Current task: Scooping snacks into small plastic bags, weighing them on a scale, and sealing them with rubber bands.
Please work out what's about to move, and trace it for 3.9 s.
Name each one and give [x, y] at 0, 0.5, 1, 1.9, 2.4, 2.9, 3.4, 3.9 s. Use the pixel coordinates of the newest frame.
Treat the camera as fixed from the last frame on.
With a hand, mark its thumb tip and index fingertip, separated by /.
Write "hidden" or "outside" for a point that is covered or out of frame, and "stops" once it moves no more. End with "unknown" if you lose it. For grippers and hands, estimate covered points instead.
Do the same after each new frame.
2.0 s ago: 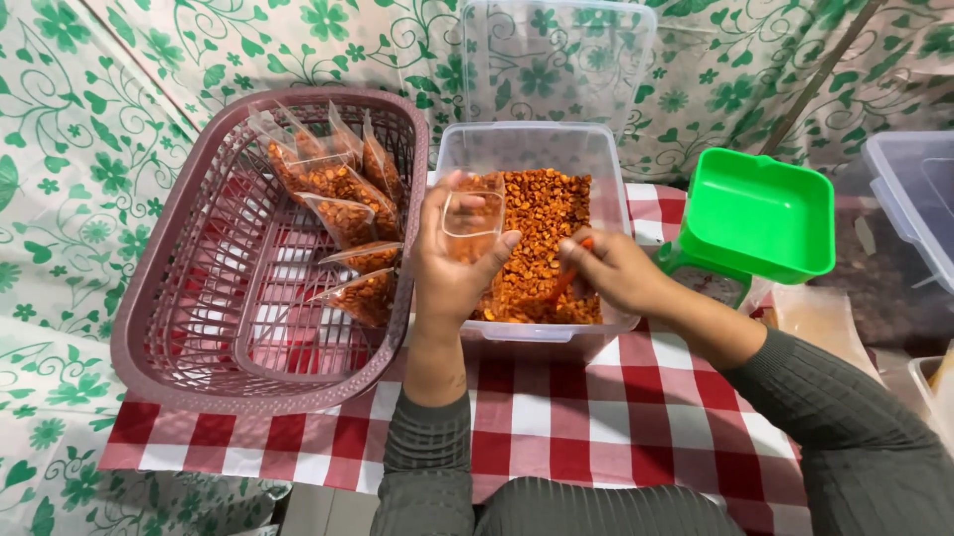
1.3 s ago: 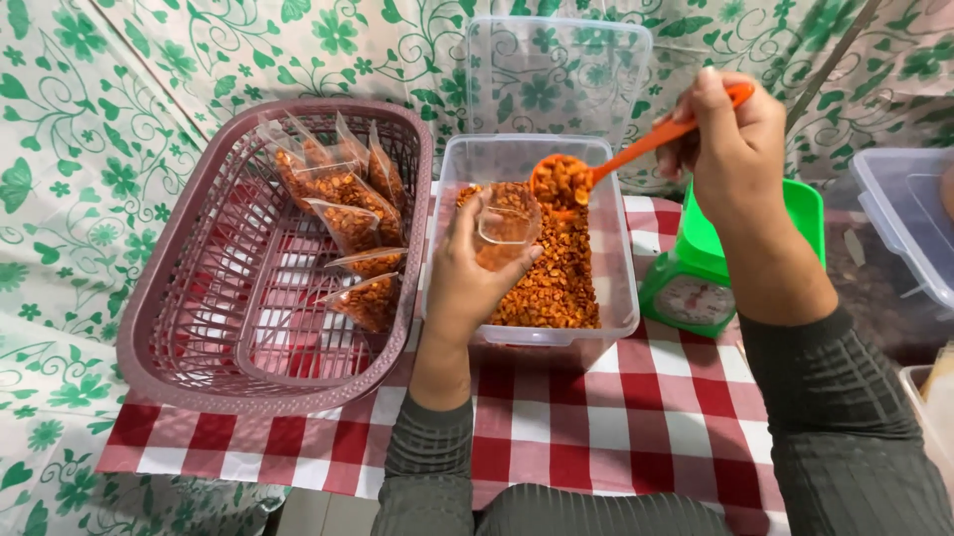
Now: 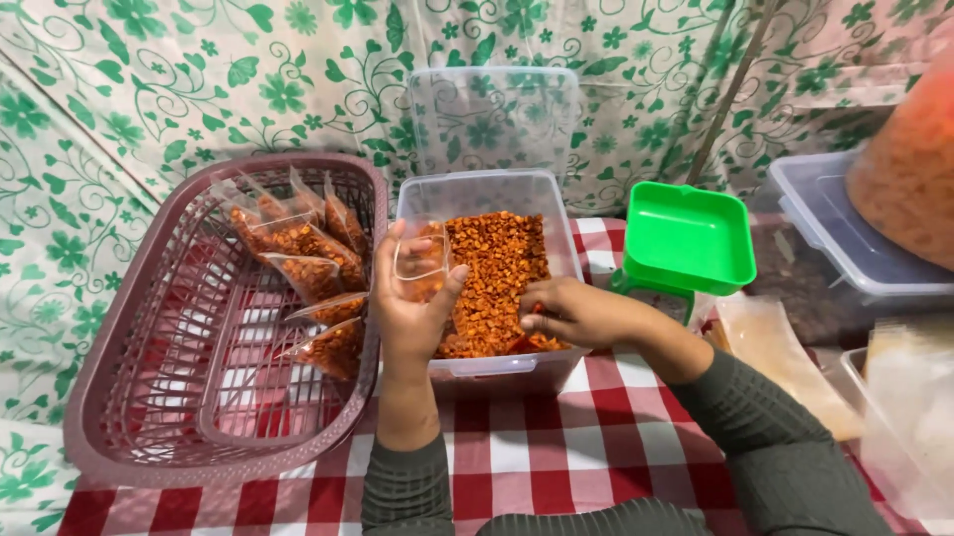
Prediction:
small clear plastic snack bag: [423, 271] [434, 270] [433, 270] [464, 266] [459, 268] [445, 275] [431, 271] [436, 271]
orange plastic scoop: [525, 337] [522, 339] [558, 312] [577, 180] [489, 241] [514, 236] [510, 317] [535, 293]
left hand: [465, 270]/[399, 226] [472, 272]/[409, 226] [475, 273]/[413, 225] [500, 285]/[447, 228] [476, 295]/[443, 234] [490, 277]/[430, 224] [476, 271]/[414, 223] [479, 274]/[418, 224]
right hand: [518, 320]/[527, 328] [527, 340]/[532, 342] [549, 289]/[555, 303] [640, 117]/[628, 115] [488, 306]/[471, 296] [520, 252]/[516, 251] [503, 310]/[508, 325] [551, 231]/[543, 249]

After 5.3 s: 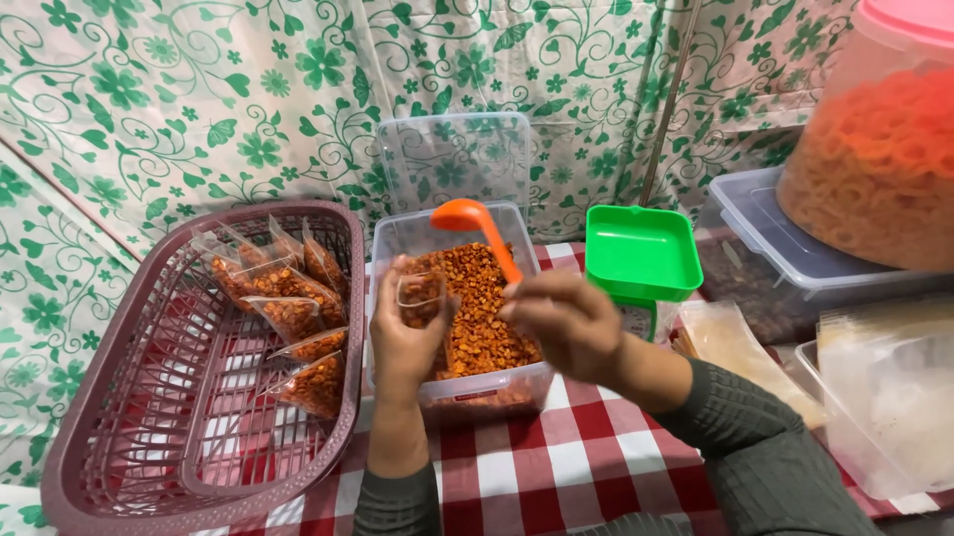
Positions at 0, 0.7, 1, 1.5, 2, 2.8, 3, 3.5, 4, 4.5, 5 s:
orange plastic scoop: [489, 235] [504, 352] [509, 357] [520, 350] [514, 339] [515, 342] [515, 342] [515, 343] [516, 344] [516, 344] [526, 279]
left hand: [466, 300]/[408, 258] [448, 300]/[387, 256] [450, 300]/[389, 258] [452, 301]/[394, 258] [454, 302]/[397, 258] stops
right hand: [513, 321]/[501, 316] [488, 339]/[492, 336] [487, 333]/[497, 338] [493, 305]/[502, 327] [504, 291]/[508, 315] [503, 294]/[511, 317] [503, 294]/[512, 319] [503, 296]/[515, 320] [503, 293]/[512, 319] [504, 290]/[510, 314] [546, 221]/[541, 244]

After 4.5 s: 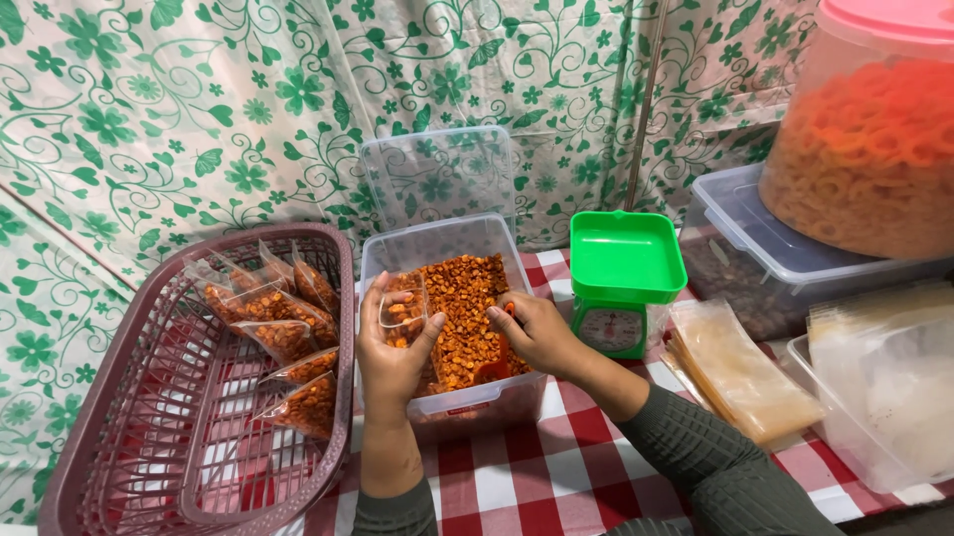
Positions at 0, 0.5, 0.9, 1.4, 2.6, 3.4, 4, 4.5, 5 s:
small clear plastic snack bag: [404, 314] [408, 315] [425, 316] [389, 324] [486, 403] [629, 379] [659, 362] [663, 194] [634, 217]
orange plastic scoop: [502, 356] [511, 290] [467, 229] [488, 263] hidden hidden [520, 369] stops
left hand: [444, 319]/[384, 277] [446, 318]/[387, 277] [448, 321]/[400, 278] [422, 319]/[352, 284] [520, 421]/[487, 324] [698, 392]/[663, 324] [677, 410]/[613, 321] [595, 417]/[599, 411] [599, 417]/[603, 413]
right hand: [489, 303]/[497, 325] [526, 232]/[524, 255] [480, 171]/[482, 195] [517, 307]/[508, 302] [532, 385]/[513, 355] [652, 441]/[642, 349] [656, 381]/[652, 308] [641, 193]/[687, 135] [607, 213]/[651, 166]

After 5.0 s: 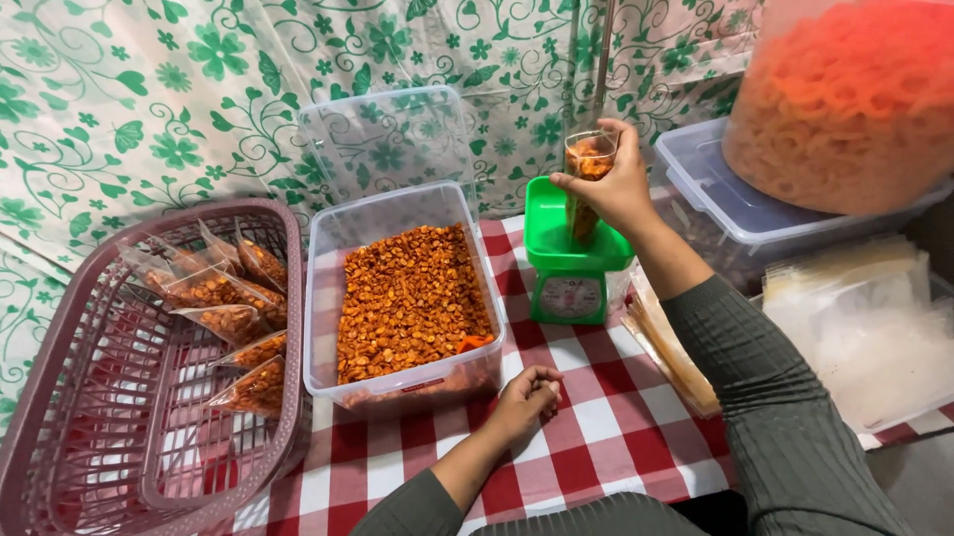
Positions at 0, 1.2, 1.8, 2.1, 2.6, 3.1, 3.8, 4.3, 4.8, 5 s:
right hand: [554, 179]/[599, 126] [547, 201]/[593, 134] [571, 323]/[577, 298] [537, 394]/[532, 387] stops

